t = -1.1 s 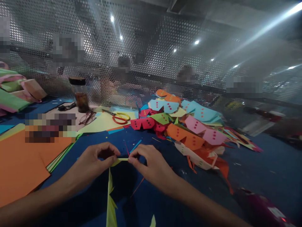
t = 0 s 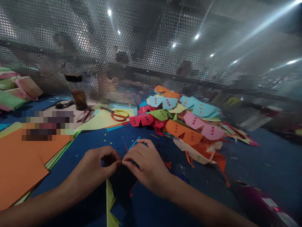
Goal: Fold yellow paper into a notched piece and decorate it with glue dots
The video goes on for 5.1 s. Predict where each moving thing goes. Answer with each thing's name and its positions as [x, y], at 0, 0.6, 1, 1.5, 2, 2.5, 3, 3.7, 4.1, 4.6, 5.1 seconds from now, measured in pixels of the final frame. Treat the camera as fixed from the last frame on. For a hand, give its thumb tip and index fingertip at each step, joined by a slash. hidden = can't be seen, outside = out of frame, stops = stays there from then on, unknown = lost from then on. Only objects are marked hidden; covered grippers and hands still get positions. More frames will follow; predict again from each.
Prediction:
yellow paper glasses with orange dots: [111, 205] [113, 206] [116, 210] [112, 211] [112, 211] [108, 206] [109, 206] [111, 213] [106, 210] stops

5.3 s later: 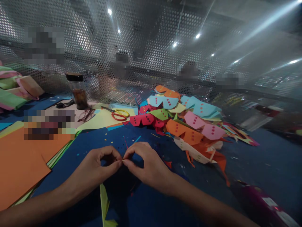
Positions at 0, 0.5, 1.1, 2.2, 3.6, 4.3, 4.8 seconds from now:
yellow paper glasses with orange dots: [105, 207] [105, 207] [108, 206] [110, 203] [119, 159] stops
left hand: [121, 161]/[121, 165] [121, 160]/[120, 164] [121, 159]/[120, 164] [121, 156]/[119, 159] [102, 148]/[107, 148] [102, 151]/[108, 152] [104, 151]/[109, 150]
right hand: [125, 161]/[126, 160] [125, 161]/[126, 161] [122, 160]/[127, 159] [126, 152]/[125, 152] [138, 157]/[136, 159] [143, 161]/[137, 155] [145, 164]/[138, 156]

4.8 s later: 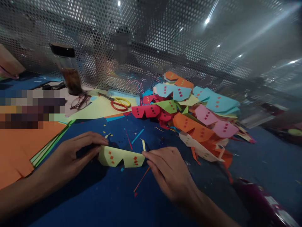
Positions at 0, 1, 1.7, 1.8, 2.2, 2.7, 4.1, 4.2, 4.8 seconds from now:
yellow paper glasses with orange dots: [122, 157] [122, 159] [122, 158] [122, 158] [122, 158] [122, 160] [119, 163] [119, 160] [119, 160]
left hand: [104, 146]/[109, 145] [101, 148]/[107, 147] [103, 148]/[108, 148] [102, 147]/[108, 147] [102, 147]/[107, 148] [99, 145]/[104, 148] [97, 143]/[101, 146] stops
right hand: [151, 162]/[143, 154] [150, 159]/[143, 154] [147, 146]/[141, 142] [147, 145]/[141, 144] [147, 145]/[144, 148] [148, 148]/[147, 150] [151, 158]/[148, 155] [152, 154]/[148, 151] [150, 145]/[148, 144]

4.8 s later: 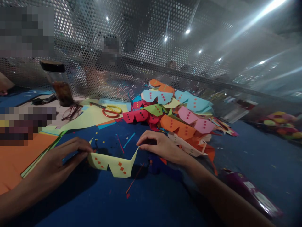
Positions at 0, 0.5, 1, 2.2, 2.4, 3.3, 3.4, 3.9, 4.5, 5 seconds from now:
yellow paper glasses with orange dots: [110, 164] [109, 166] [108, 169] [107, 171] [108, 169] [107, 174] [106, 174] [110, 167] [111, 168] [113, 164]
right hand: [140, 147]/[138, 147] [139, 150]/[138, 152] [140, 155]/[139, 156] [140, 156]/[138, 157] [140, 157]/[137, 155] [138, 161]/[139, 164] [138, 161]/[139, 164] [140, 150]/[133, 150] [133, 162]/[133, 160] [134, 161]/[135, 160]

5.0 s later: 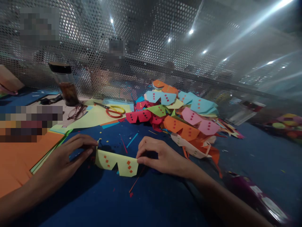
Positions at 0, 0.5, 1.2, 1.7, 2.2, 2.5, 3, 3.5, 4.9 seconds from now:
blue hot glue gun: [164, 171] [164, 171] [164, 171] [164, 171] [164, 171] [164, 171] [164, 171] [162, 172] [172, 198]
left hand: [93, 149]/[97, 146] [96, 150]/[98, 148] [98, 151]/[98, 150] [96, 149]/[101, 146] [95, 148]/[100, 145] [95, 148]/[99, 145] [96, 147]/[101, 145] [98, 152]/[102, 147] [98, 162]/[99, 156]
right hand: [137, 161]/[138, 160] [137, 162]/[137, 162] [138, 161]/[138, 162] [138, 161]/[138, 162] [137, 158]/[137, 159] [139, 152]/[140, 155] [156, 151]/[156, 153] [165, 170]/[167, 163] [132, 154]/[133, 152]

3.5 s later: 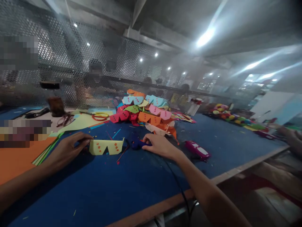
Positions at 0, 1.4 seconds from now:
blue hot glue gun: [139, 145] [146, 157]
right hand: [143, 146]/[144, 142] [117, 136]/[118, 136]

